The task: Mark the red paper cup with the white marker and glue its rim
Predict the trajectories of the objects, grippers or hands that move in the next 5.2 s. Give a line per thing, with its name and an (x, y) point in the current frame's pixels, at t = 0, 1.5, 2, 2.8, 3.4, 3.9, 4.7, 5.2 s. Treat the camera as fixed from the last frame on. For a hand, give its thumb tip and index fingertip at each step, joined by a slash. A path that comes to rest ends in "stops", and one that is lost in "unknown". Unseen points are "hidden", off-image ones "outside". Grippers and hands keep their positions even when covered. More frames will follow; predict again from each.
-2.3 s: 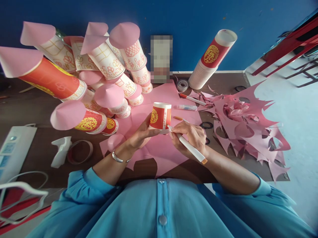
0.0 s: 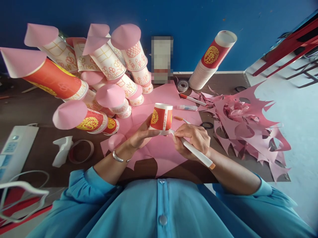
white marker with orange end: (193, 150) (191, 143) (192, 151) (186, 148) (185, 146) (184, 148) stops
left hand: (163, 131)/(166, 116) (163, 133)/(166, 116) (165, 132)/(165, 119) (164, 132)/(163, 116) (164, 133)/(164, 116) (165, 134)/(164, 117) (162, 128)/(163, 117) (160, 125)/(164, 112)
right hand: (175, 133)/(174, 138) (174, 126)/(173, 131) (173, 133)/(173, 139) (170, 132)/(169, 136) (169, 131)/(168, 135) (168, 132)/(168, 137) (170, 134)/(170, 139) (169, 133)/(168, 136)

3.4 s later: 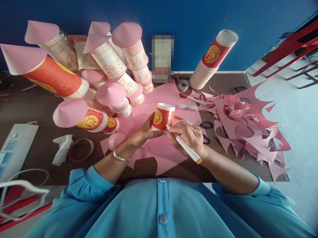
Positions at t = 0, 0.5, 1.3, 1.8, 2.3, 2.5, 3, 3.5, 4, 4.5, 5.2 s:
left hand: (165, 132)/(165, 115) (165, 133)/(165, 116) (163, 128)/(164, 116) (160, 124)/(165, 111) (161, 125)/(162, 109) (160, 124)/(162, 108) (161, 127)/(162, 115) (162, 127)/(161, 116) (160, 126)/(161, 115) (161, 126)/(162, 112) (161, 126)/(161, 108)

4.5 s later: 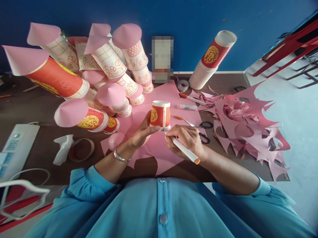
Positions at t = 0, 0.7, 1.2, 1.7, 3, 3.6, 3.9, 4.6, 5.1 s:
left hand: (161, 126)/(161, 112) (161, 126)/(161, 108) (161, 125)/(161, 106) (161, 125)/(161, 106) (160, 125)/(160, 105) (161, 125)/(160, 109) (161, 125)/(160, 108) (161, 125)/(161, 105) (160, 123)/(161, 105)

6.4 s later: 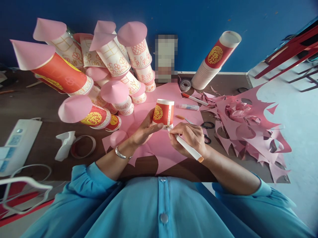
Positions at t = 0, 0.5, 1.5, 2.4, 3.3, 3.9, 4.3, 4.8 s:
left hand: (164, 123)/(166, 107) (161, 121)/(162, 103) (163, 124)/(161, 102) (161, 121)/(166, 108) (161, 125)/(166, 114) (164, 126)/(170, 112) (164, 127)/(170, 114) (165, 129)/(171, 117)
right hand: (171, 129)/(171, 137) (173, 131)/(172, 133) (168, 133)/(167, 131) (169, 138)/(169, 134) (169, 137)/(169, 135) (171, 133)/(171, 137) stops

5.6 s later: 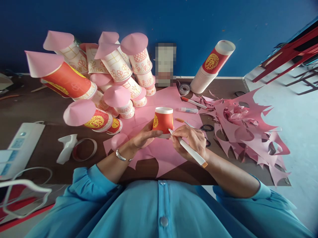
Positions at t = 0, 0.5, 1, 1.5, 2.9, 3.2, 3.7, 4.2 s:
left hand: (165, 133)/(170, 117) (167, 132)/(172, 118) (166, 132)/(171, 125) (167, 133)/(171, 125) (167, 133)/(173, 123) (167, 134)/(173, 125) (166, 132)/(171, 125) (166, 131)/(172, 122)

